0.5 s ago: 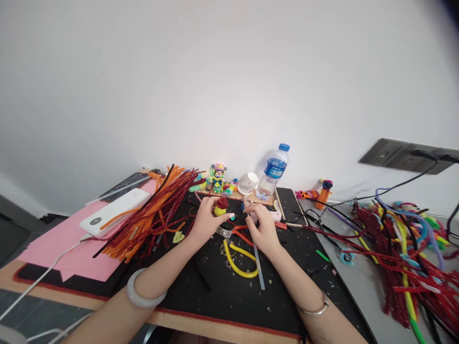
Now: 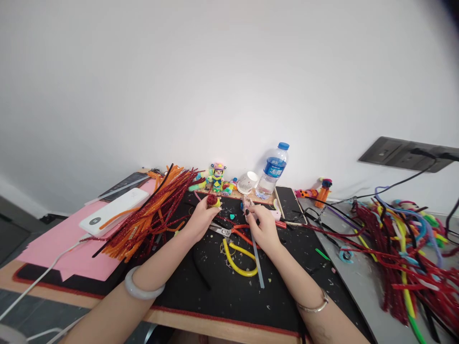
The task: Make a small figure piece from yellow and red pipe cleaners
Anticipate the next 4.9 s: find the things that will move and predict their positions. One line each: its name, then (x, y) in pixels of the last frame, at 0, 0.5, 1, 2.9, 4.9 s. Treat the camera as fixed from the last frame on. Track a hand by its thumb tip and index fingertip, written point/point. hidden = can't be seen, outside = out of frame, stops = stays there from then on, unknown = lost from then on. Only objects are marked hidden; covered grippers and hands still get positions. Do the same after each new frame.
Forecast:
yellow and red pipe cleaner figure piece: (214, 201) (223, 202) (223, 205) (222, 200) (222, 200)
left hand: (223, 207)/(221, 198) (229, 210)/(225, 205) (229, 210)/(223, 207) unknown

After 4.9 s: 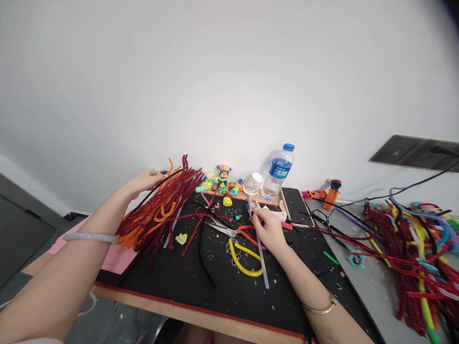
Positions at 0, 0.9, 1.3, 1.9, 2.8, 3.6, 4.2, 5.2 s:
orange pipe cleaner: (165, 172) (152, 141) (139, 104) (247, 205) (270, 202) (261, 201) (262, 207) (256, 208)
left hand: (169, 177)/(164, 183) (154, 140)/(157, 132) (139, 114)/(147, 107) (227, 185)/(230, 193) (237, 206)/(240, 203) (240, 216)/(247, 214) (241, 223)/(247, 210) (244, 226)/(245, 228)
right hand: (255, 215)/(254, 223) (256, 215)/(254, 222) (258, 214)/(255, 219) (250, 217)/(248, 209) (250, 216)/(249, 214) (246, 216)/(246, 218) (253, 210)/(253, 213) (246, 217)/(248, 220)

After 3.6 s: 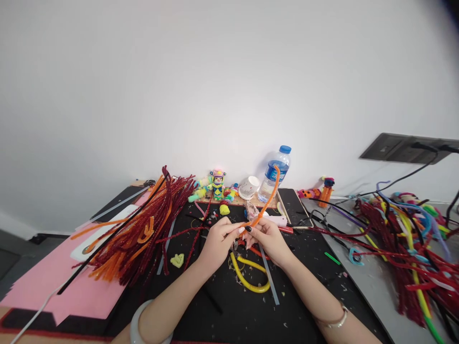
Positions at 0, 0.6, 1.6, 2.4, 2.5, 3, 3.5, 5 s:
orange pipe cleaner: (263, 210) (263, 217) (257, 218) (252, 218) (251, 220) (249, 223) (250, 227) (258, 227)
left hand: (242, 230)/(248, 224) (242, 236)/(248, 220) (246, 239)/(247, 241) (250, 244)/(245, 253) (252, 246)/(247, 252) (255, 253)/(244, 254) (252, 245)/(244, 249) (236, 223)/(232, 226)
right hand: (248, 228)/(247, 230) (255, 222)/(255, 224) (248, 230)/(250, 232) (247, 234)/(250, 237) (246, 234)/(248, 237) (246, 236)/(244, 234) (246, 234)/(244, 231) (252, 226)/(247, 225)

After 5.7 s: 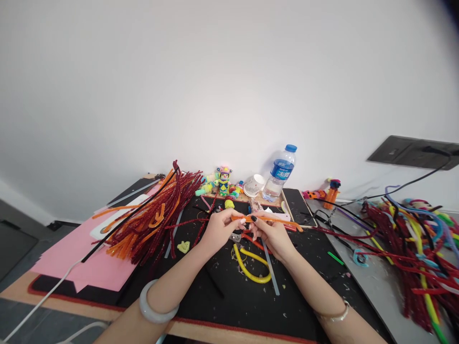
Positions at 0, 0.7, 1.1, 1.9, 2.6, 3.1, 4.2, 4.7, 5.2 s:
orange pipe cleaner: (267, 220) (267, 219) (262, 217) (251, 218) (247, 224) (246, 227) (245, 228) (251, 210) (242, 222)
left hand: (243, 220)/(245, 219) (246, 221)/(244, 222) (247, 224)/(239, 224) (244, 223)/(246, 220) (246, 229)/(251, 221) (248, 231)/(252, 227) (246, 232)/(251, 217) (246, 222)/(247, 207) (243, 214)/(246, 220)
right hand: (255, 219)/(252, 218) (252, 222)/(250, 222) (255, 218)/(253, 217) (256, 217)/(254, 216) (255, 219)/(255, 223) (253, 225)/(249, 222) (248, 238)/(247, 233) (250, 224)/(245, 222) (250, 221)/(248, 233)

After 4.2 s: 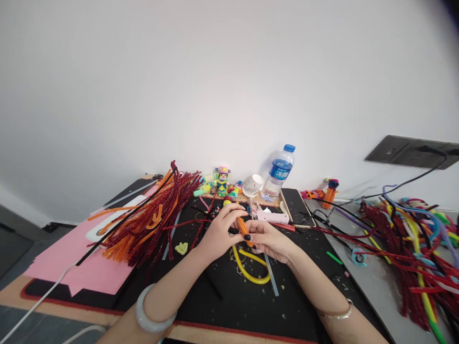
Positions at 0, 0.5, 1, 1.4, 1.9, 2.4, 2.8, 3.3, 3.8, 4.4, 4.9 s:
orange pipe cleaner: (243, 228) (249, 210) (241, 222) (247, 238) (245, 229) (244, 225) (244, 220) (245, 218) (243, 218) (256, 217) (247, 229)
left hand: (244, 232)/(249, 217) (245, 222)/(246, 207) (242, 215)/(244, 221) (255, 234)/(247, 244) (248, 222)/(248, 229) (243, 218)/(243, 212) (242, 218)/(240, 217) (243, 224)/(242, 217) (239, 215)/(238, 214) (253, 236)/(250, 237) (245, 223)/(246, 217)
right hand: (247, 239)/(245, 233) (249, 225)/(243, 223) (248, 222)/(247, 233) (256, 219)/(254, 214) (253, 218)/(254, 221) (252, 223)/(245, 221) (246, 225)/(244, 218) (248, 223)/(247, 217) (251, 221)/(249, 221) (260, 212)/(259, 210) (251, 224)/(251, 217)

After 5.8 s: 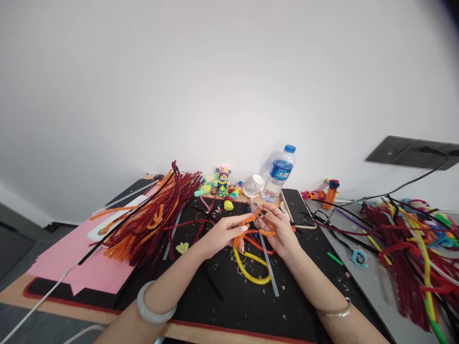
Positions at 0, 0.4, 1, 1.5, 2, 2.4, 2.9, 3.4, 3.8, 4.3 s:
pink hot glue gun: (259, 218) (259, 218) (259, 218) (259, 218) (259, 218) (260, 217) (272, 205) (260, 218) (261, 217) (263, 215)
orange pipe cleaner: (249, 221) (252, 209) (243, 211) (246, 212) (246, 206) (236, 195) (230, 195) (235, 198) stops
left hand: (248, 228)/(253, 214) (240, 215)/(240, 210) (241, 215)/(234, 217) (242, 217)/(240, 212) (237, 214)/(237, 210) (227, 206)/(227, 202) (224, 205)/(221, 199) (227, 208)/(226, 200) stops
right hand: (264, 212)/(265, 206) (274, 207)/(273, 203) (254, 226)/(248, 215) (255, 222)/(248, 221) (262, 217)/(255, 211) (273, 222)/(266, 208) (272, 211)/(272, 201) (255, 223)/(256, 222) (255, 222)/(257, 223) (258, 219)/(258, 219)

